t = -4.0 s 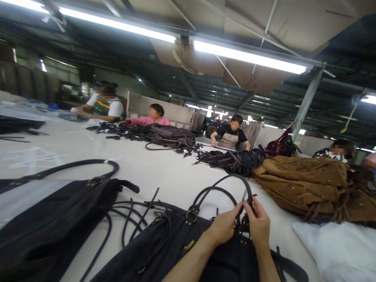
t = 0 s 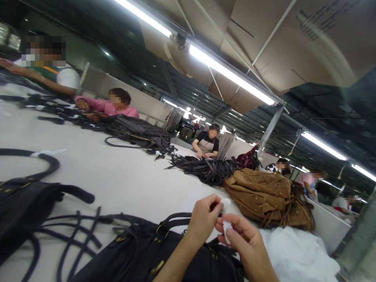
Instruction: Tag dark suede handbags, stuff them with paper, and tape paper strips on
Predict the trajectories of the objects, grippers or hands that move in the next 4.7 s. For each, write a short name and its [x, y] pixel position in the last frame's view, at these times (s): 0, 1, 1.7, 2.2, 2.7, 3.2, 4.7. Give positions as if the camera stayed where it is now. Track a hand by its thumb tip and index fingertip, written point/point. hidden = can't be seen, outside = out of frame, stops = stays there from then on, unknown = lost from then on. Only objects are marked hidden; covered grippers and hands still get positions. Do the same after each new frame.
dark suede handbag: [164, 260] [159, 264] [156, 266] [161, 272] [168, 279] [168, 279] outside
small white paper tag: [226, 218] [223, 207] [222, 210] [226, 192] [201, 199] stops
wide white paper strip: hidden hidden hidden hidden [190, 223] [190, 215] hidden
left hand: [221, 205]/[221, 211] [212, 201]/[214, 203] [211, 203]/[214, 204] [209, 202]/[216, 200] [180, 226]/[186, 225] [175, 218]/[181, 212] unknown
right hand: [227, 232]/[223, 220] [217, 201]/[216, 207] [217, 199]/[218, 203] [228, 173]/[228, 177] [197, 211]/[198, 214] [204, 199]/[201, 200] unknown

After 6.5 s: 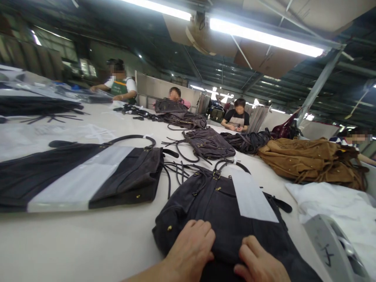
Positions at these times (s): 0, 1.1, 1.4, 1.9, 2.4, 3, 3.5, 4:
dark suede handbag: [226, 229] [223, 210] [218, 206] [222, 208] [227, 210] [228, 210] [223, 211] [223, 213]
left hand: [210, 254]/[211, 249] [227, 216]/[224, 212] [227, 212]/[225, 209] [227, 217]/[224, 210] [201, 195]/[194, 202] [205, 198]/[200, 199] [197, 222]/[202, 207] [197, 218]/[198, 221]
right hand: [238, 257]/[242, 258] [239, 213]/[248, 215] [250, 208]/[254, 215] [236, 217]/[244, 216] [238, 221]/[246, 221] [237, 219]/[246, 220] [258, 242]/[250, 222] [279, 253]/[269, 244]

